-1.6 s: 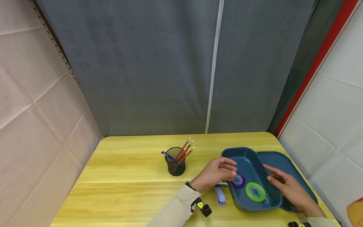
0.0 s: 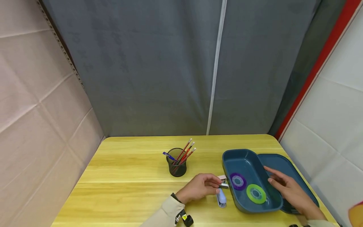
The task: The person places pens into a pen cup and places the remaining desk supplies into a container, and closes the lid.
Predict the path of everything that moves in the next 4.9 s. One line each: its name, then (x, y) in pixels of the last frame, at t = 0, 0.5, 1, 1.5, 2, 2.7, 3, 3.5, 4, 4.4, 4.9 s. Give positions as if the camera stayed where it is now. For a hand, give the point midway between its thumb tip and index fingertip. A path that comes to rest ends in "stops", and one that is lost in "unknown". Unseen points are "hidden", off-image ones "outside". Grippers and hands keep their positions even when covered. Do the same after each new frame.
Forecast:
light blue mini staplers: (221, 198) (222, 198) (222, 199) (222, 200) (222, 200) (221, 197) (221, 192) (225, 184) (228, 181) (233, 178) (242, 174)
left hand: (222, 190) (222, 193) (220, 199) (221, 201) (221, 201) (220, 198) (220, 194) (224, 185) (226, 181) (231, 178) (241, 174)

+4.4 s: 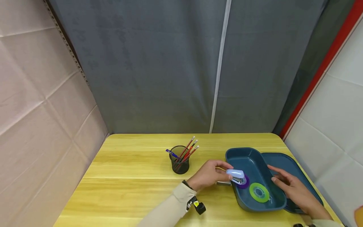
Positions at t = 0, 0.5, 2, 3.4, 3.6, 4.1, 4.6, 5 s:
light blue mini staplers: (236, 176) (245, 172) (247, 196) stops
left hand: (234, 176) (244, 173) (249, 171) (228, 176) (226, 177) (226, 182) stops

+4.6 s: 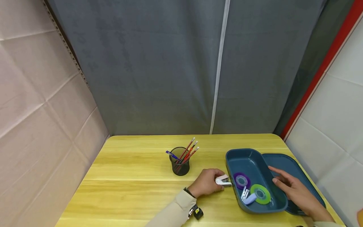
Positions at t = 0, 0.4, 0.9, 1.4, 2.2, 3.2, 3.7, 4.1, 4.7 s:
white and pink mini staplers: (223, 180) (223, 180) (222, 177) (223, 173) (234, 167) (245, 166) (247, 165) (247, 164) (250, 164)
left hand: (225, 185) (224, 183) (224, 179) (224, 175) (236, 169) (248, 168) (250, 167) stops

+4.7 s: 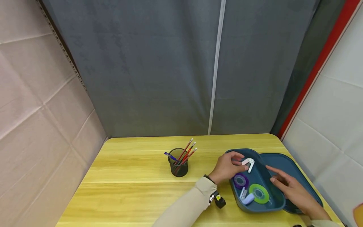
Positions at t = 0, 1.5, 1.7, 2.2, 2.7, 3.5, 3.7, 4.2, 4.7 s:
left hand: (247, 165) (232, 174) (233, 176) stops
right hand: (270, 174) (297, 177) (302, 178) (308, 183) (309, 186) (313, 179) (314, 176) (317, 170) (310, 165)

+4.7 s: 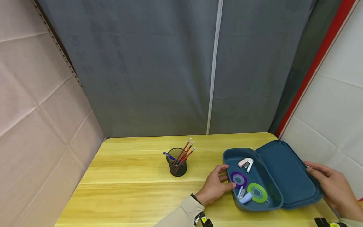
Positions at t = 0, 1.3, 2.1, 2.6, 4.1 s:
teal container lid: (288, 175) (286, 167) (279, 169) (271, 171) (264, 177)
left hand: (233, 177) (232, 175) (241, 162) (255, 162) (252, 163)
right hand: (308, 163) (297, 157) (284, 161) (270, 164) (269, 162)

